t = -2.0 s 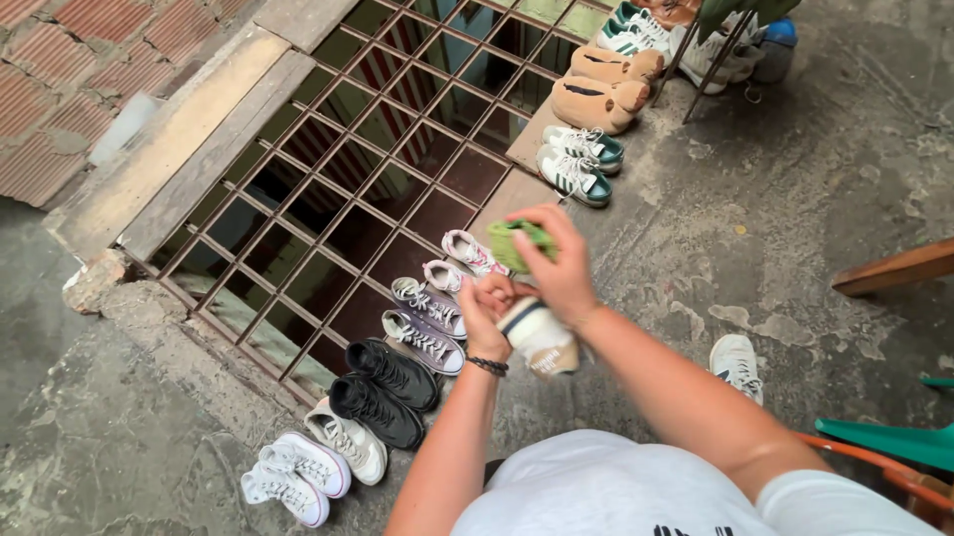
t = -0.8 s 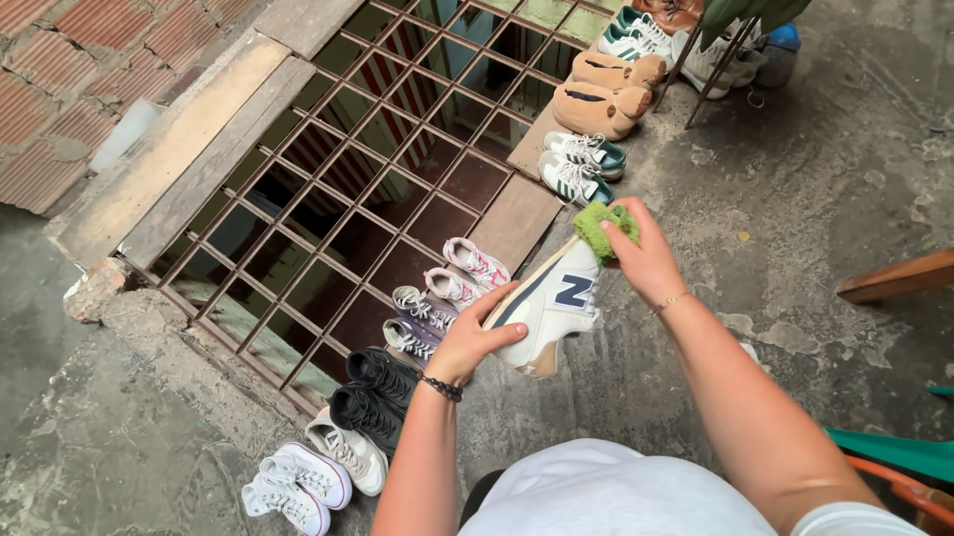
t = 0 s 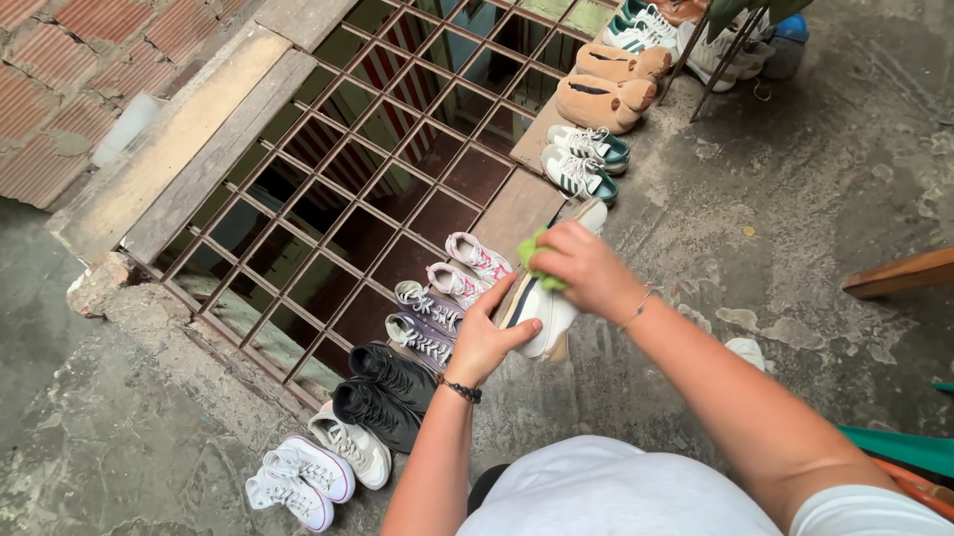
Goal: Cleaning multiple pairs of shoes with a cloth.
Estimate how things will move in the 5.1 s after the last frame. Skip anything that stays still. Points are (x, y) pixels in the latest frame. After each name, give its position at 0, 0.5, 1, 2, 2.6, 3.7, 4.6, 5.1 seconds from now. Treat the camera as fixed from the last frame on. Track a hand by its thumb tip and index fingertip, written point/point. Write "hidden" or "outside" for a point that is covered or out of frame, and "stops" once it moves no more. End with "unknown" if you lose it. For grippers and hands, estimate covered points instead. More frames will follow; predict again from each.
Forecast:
green cloth: (540, 258) (623, 189) (651, 238) (595, 265) (550, 235) (707, 371) (615, 360) (576, 307)
white sneaker with navy N: (549, 286) (551, 279) (535, 273) (554, 208) (522, 184) (494, 213) stops
white sneaker with navy N: (745, 354) (745, 354) (745, 354) (745, 354) (745, 354) (747, 360) (615, 306) (531, 232)
left hand: (539, 326)/(517, 275) (528, 326)/(510, 275) (488, 307)/(499, 287) (467, 302)/(484, 298) (480, 322)/(492, 319) (516, 327)/(514, 322) (527, 330)/(537, 329) (519, 267)/(515, 255)
right hand: (547, 284)/(533, 267) (632, 197)/(622, 182) (650, 209)/(637, 205) (598, 231)/(601, 230) (556, 210)/(571, 202) (706, 360)/(742, 341) (617, 342)/(620, 332) (569, 285)/(560, 274)

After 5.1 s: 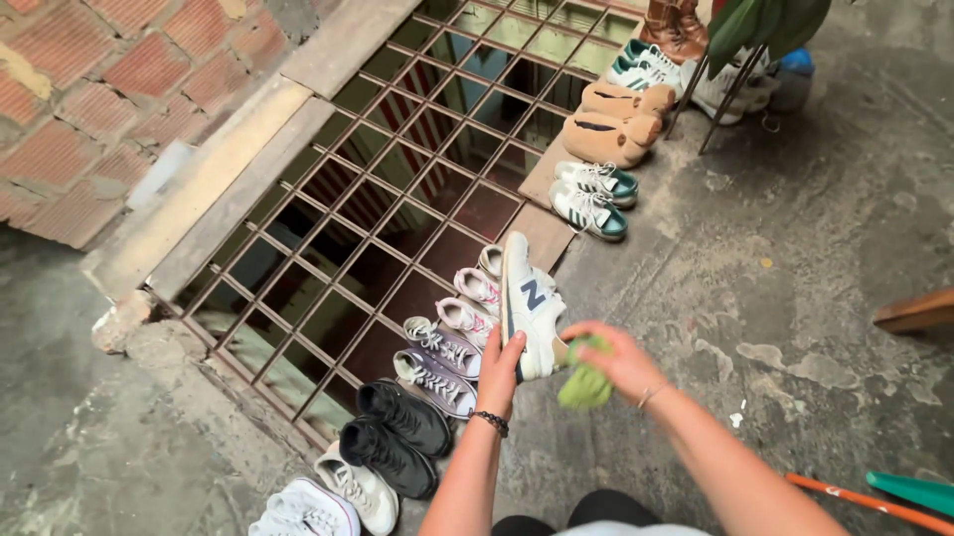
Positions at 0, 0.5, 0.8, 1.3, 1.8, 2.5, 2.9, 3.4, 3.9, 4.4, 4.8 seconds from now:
green cloth: (586, 378) (520, 274) (510, 340) (529, 278) (574, 227) (498, 294) (527, 310) (513, 287) (482, 379) (474, 356) (482, 372)
white sneaker with navy N: (529, 305) (526, 310) (522, 304) (517, 343) (511, 347) (505, 374) (497, 361) (472, 397) (429, 363) (419, 343) (414, 346)
left hand: (519, 334)/(515, 317) (519, 341)/(495, 296) (515, 349)/(493, 300) (508, 369)/(491, 315) (497, 379)/(505, 336) (498, 325)/(490, 291) (488, 334)/(480, 301) (419, 322)/(442, 307) (377, 302)/(410, 293) (359, 287)/(399, 280) (354, 291)/(395, 284)
right hand: (577, 353)/(566, 340) (524, 286)/(507, 275) (514, 341)/(495, 332) (517, 274)/(504, 266) (548, 261)/(554, 206) (478, 306)/(472, 289) (508, 271)/(493, 281) (508, 306)/(490, 260) (487, 387)/(457, 356) (483, 372)/(455, 330) (493, 377)/(454, 348)

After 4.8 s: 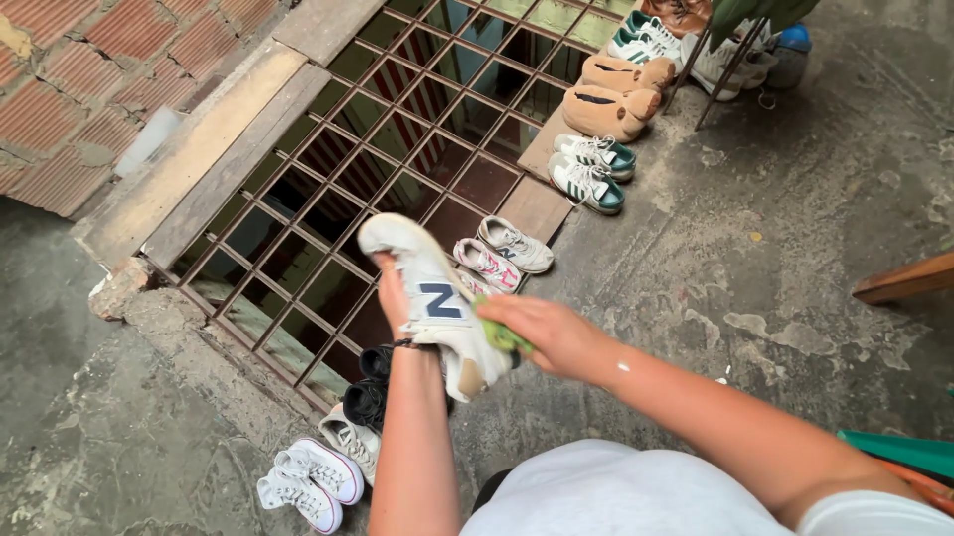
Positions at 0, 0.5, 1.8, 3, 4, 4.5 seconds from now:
green cloth: (502, 329) (499, 339) (567, 292) (540, 253) (507, 283) (511, 267)
white sneaker with navy N: (437, 304) (430, 305) (509, 303) (506, 321) (476, 299) (477, 296)
left hand: (375, 254)/(413, 250) (370, 254)/(401, 253) (529, 338)/(494, 264) (499, 278)/(485, 255) (445, 249)/(439, 258) (448, 245)/(439, 268)
right hand: (512, 335)/(478, 305) (519, 348)/(483, 317) (538, 315)/(526, 280) (506, 227)/(507, 226) (505, 308)/(494, 267) (508, 299)/(490, 259)

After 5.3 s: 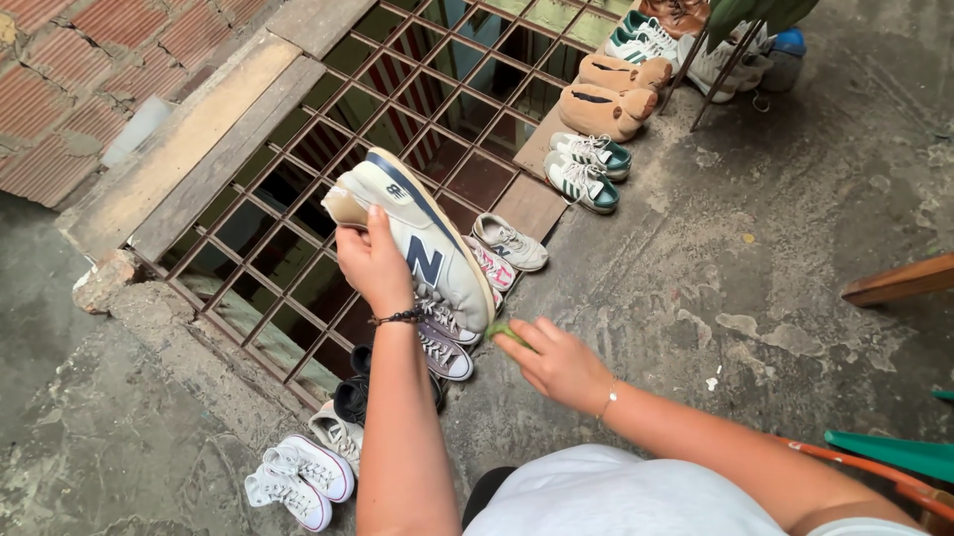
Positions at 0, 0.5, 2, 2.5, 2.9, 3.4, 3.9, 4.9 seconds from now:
green cloth: (507, 333) (568, 332) (547, 323) (603, 264) (639, 218) (580, 214) (579, 210) (609, 206)
white sneaker with navy N: (417, 246) (475, 255) (479, 275) (528, 235) (570, 198) (540, 195) (530, 212) (530, 212)
white sneaker with green stripes: (581, 183) (581, 183) (581, 183) (581, 183) (581, 183) (581, 183) (581, 183) (602, 208)
left hand: (374, 208)/(377, 217) (427, 234)/(419, 233) (452, 257)/(448, 257) (514, 211)/(510, 211) (563, 189)/(548, 180) (540, 221)/(541, 220) (534, 230)/(536, 228) (536, 234)/(540, 233)
right hand: (526, 365)/(499, 334) (539, 311)/(550, 272) (524, 287)/(529, 281) (578, 237)/(578, 223) (616, 190)/(616, 180) (569, 188)/(576, 180) (575, 200)/(573, 191) (608, 203)/(619, 195)

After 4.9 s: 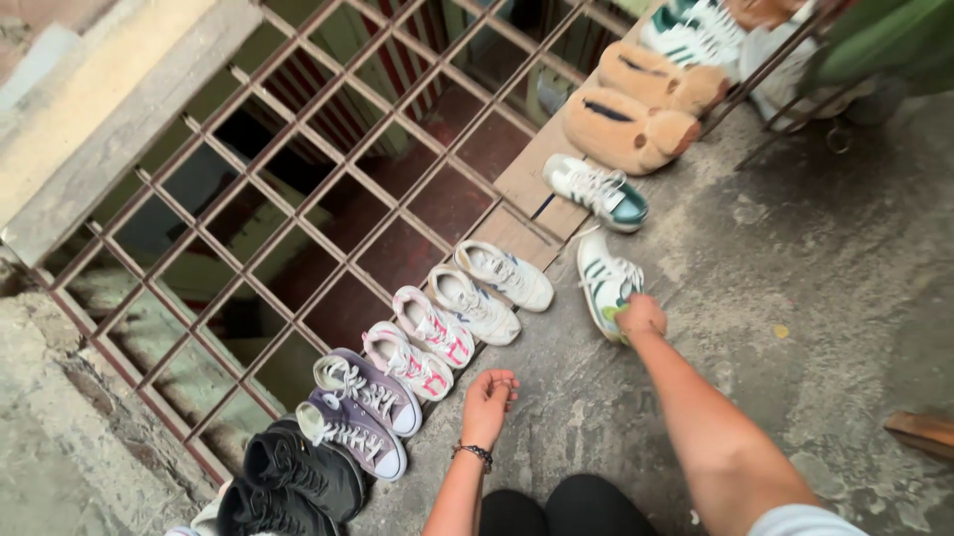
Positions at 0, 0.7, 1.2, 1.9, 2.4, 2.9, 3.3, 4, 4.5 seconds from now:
green cloth: (614, 314) (672, 357) (604, 447) (596, 463) (588, 479) (657, 535) (705, 531) outside outside
white sneaker with green stripes: (608, 286) (528, 327) (489, 358) (450, 372) (502, 398) (524, 377) (528, 368) stops
left hand: (506, 382)/(512, 377) (405, 367)/(512, 363) (402, 456)/(491, 408) (365, 471)/(417, 406) (446, 529)/(480, 425) (469, 462)/(539, 440) (467, 456)/(537, 435) (455, 457)/(528, 434) (465, 459)/(529, 433)
right hand: (614, 312)/(630, 300) (685, 360)/(675, 347) (603, 397)/(603, 342) (580, 430)/(564, 388) (590, 430)/(638, 419) outside/(597, 484) (654, 483)/(657, 484) (646, 512)/(644, 520) (637, 534)/outside

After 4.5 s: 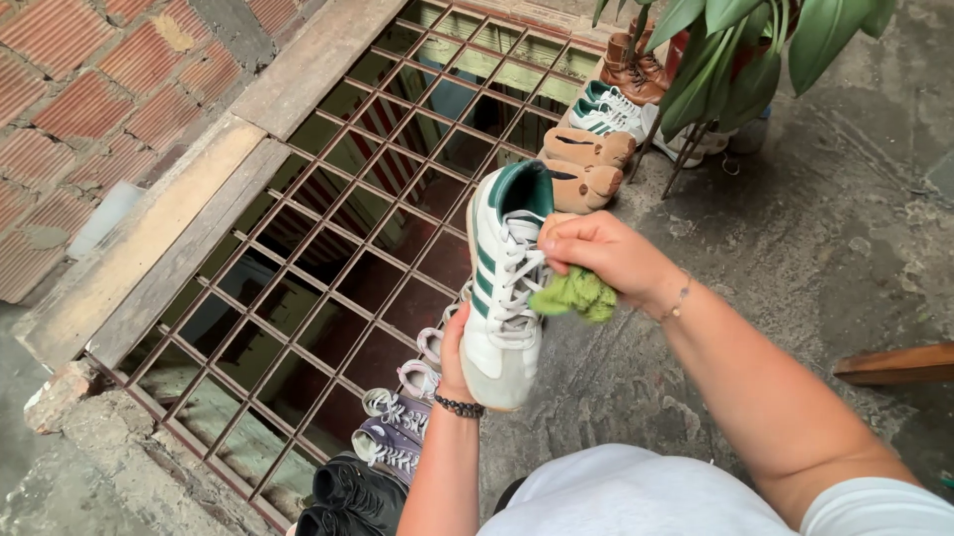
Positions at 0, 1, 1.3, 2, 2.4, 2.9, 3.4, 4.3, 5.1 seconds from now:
green cloth: (575, 295) (580, 270) (591, 273) (608, 279) (590, 260) (610, 202) (591, 273) (578, 276) (565, 259)
left hand: (467, 304)/(505, 285) (459, 301)/(502, 282) (460, 301)/(497, 283) (457, 299)/(491, 281) (459, 300)/(492, 281) (448, 306)/(489, 291) stops
right hand: (545, 247)/(557, 266) (546, 275)/(551, 259) (571, 235)/(573, 242) (567, 229)/(575, 238) (538, 245)/(529, 236) (598, 161)/(596, 156) (554, 236)/(553, 238) (546, 259)/(559, 254) (520, 221)/(517, 206)

